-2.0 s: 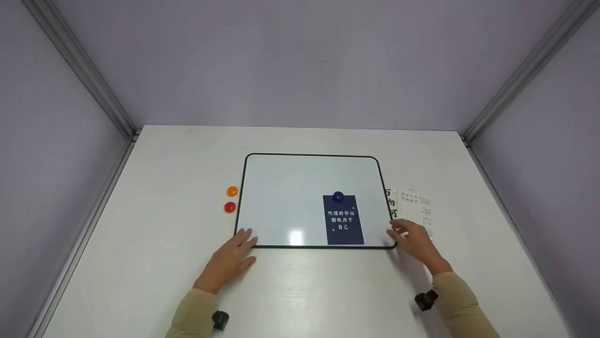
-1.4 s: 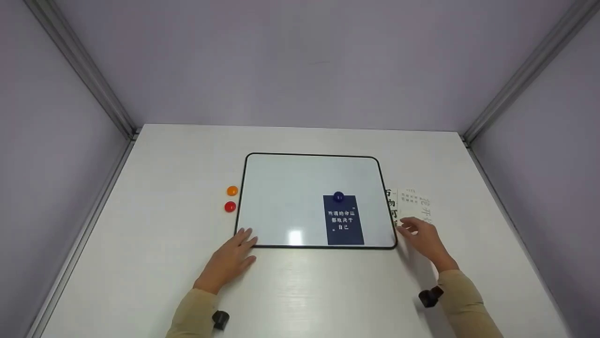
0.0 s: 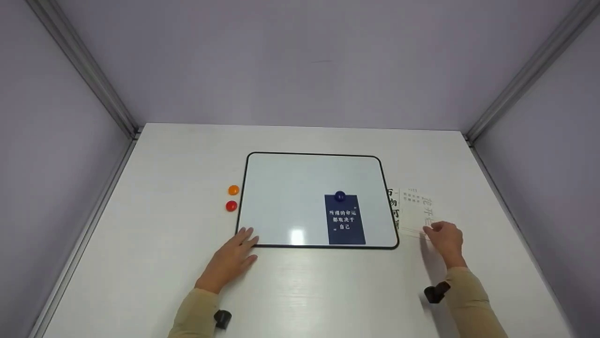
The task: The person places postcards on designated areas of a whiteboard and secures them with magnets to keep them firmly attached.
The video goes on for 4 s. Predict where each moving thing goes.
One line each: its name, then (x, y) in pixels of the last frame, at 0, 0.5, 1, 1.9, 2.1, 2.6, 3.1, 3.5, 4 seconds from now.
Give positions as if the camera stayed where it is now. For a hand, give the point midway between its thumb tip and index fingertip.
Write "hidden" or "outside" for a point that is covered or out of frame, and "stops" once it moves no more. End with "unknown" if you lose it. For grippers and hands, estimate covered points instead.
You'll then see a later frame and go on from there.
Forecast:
right hand: (428, 226) (432, 229) (432, 230) (427, 230) (428, 230) (431, 230) (434, 229) (441, 229) (441, 225)

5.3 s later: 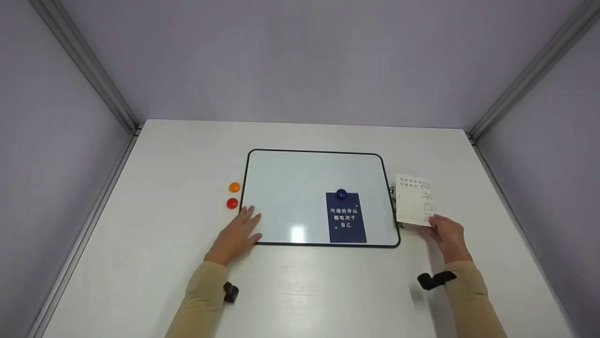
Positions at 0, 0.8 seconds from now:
white postcard with gray Chinese lettering: (414, 200) (402, 196)
right hand: (429, 216) (416, 210)

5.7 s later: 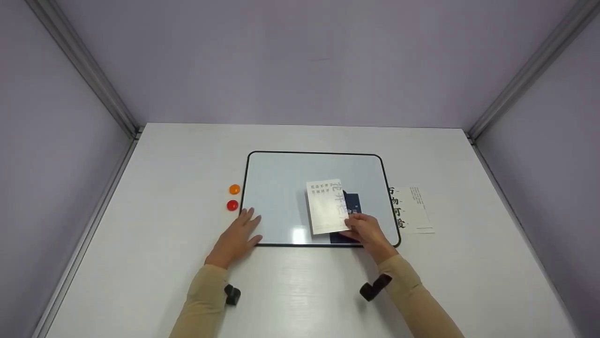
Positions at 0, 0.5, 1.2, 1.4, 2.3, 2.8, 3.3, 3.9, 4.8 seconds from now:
white postcard with gray Chinese lettering: (327, 207) (323, 209) (316, 210) (314, 210) (311, 215) stops
right hand: (345, 219) (340, 221) (332, 223) (330, 223) (327, 229) stops

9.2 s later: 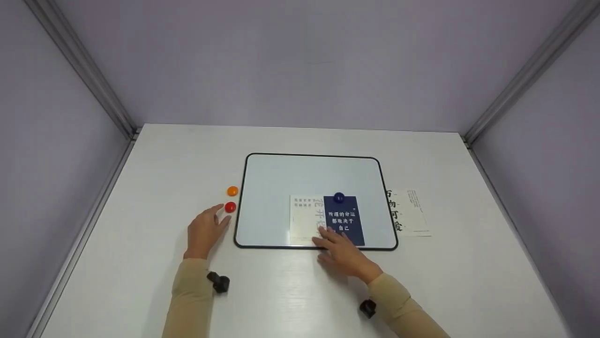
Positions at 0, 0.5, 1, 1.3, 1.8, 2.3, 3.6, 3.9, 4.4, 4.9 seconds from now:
red round magnet: (231, 207) (231, 207) (230, 207) (229, 207) (229, 206) (232, 202) (253, 198) (258, 196) (267, 199) (278, 199)
left hand: (229, 210) (230, 209) (232, 206) (232, 207) (232, 206) (235, 202) (254, 199) (260, 198) (268, 200) (279, 200)

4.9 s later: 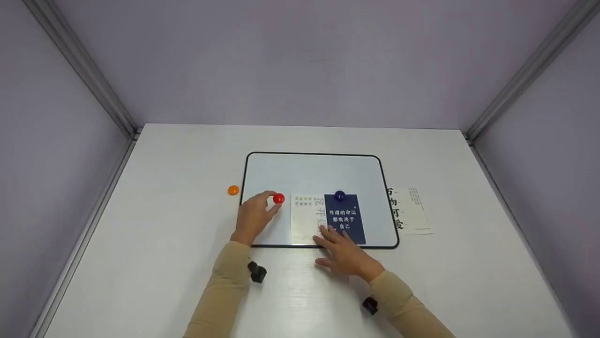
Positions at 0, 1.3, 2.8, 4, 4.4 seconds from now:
red round magnet: (278, 198) (299, 195) (309, 192) stops
left hand: (280, 198) (300, 195) (309, 191) stops

